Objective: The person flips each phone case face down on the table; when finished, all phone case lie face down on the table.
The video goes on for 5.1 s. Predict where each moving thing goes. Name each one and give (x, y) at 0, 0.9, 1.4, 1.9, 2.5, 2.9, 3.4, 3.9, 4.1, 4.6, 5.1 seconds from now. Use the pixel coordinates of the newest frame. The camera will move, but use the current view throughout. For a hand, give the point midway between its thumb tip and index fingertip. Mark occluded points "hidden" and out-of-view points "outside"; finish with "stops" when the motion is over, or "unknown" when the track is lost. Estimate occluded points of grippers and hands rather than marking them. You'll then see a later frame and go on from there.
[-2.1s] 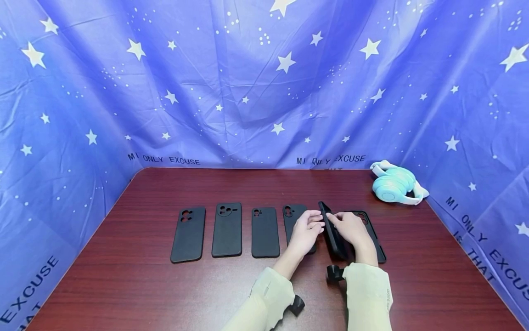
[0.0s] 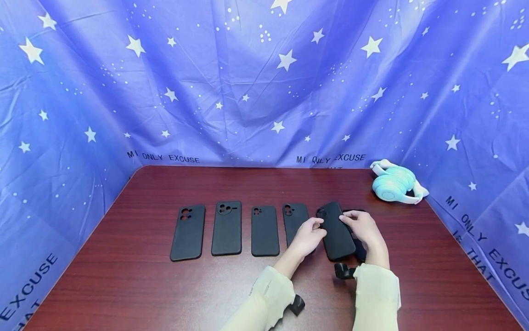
left hand: (330, 228) (330, 228) (331, 228) (336, 227) (356, 221) (365, 226) (368, 227) (366, 228) (365, 227) (364, 224) (367, 221)
right hand: (345, 218) (348, 226) (348, 227) (361, 216) (393, 220) (391, 225) (388, 225) (388, 225) (386, 224) (384, 220) (383, 219)

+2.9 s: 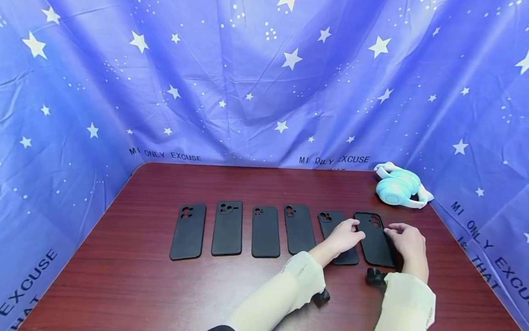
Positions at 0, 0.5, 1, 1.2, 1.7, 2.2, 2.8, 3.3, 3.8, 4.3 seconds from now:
black phone case: (376, 240) (376, 239) (375, 240) (375, 240) (375, 239) (378, 237) (383, 236) (387, 236) (389, 237) (384, 235)
left hand: (368, 229) (371, 231) (369, 232) (368, 230) (367, 227) (371, 224) (379, 223) (385, 229) (383, 238) (381, 236)
right hand: (395, 229) (392, 229) (391, 229) (389, 228) (388, 223) (387, 223) (388, 222) (390, 221) (402, 222) (404, 224)

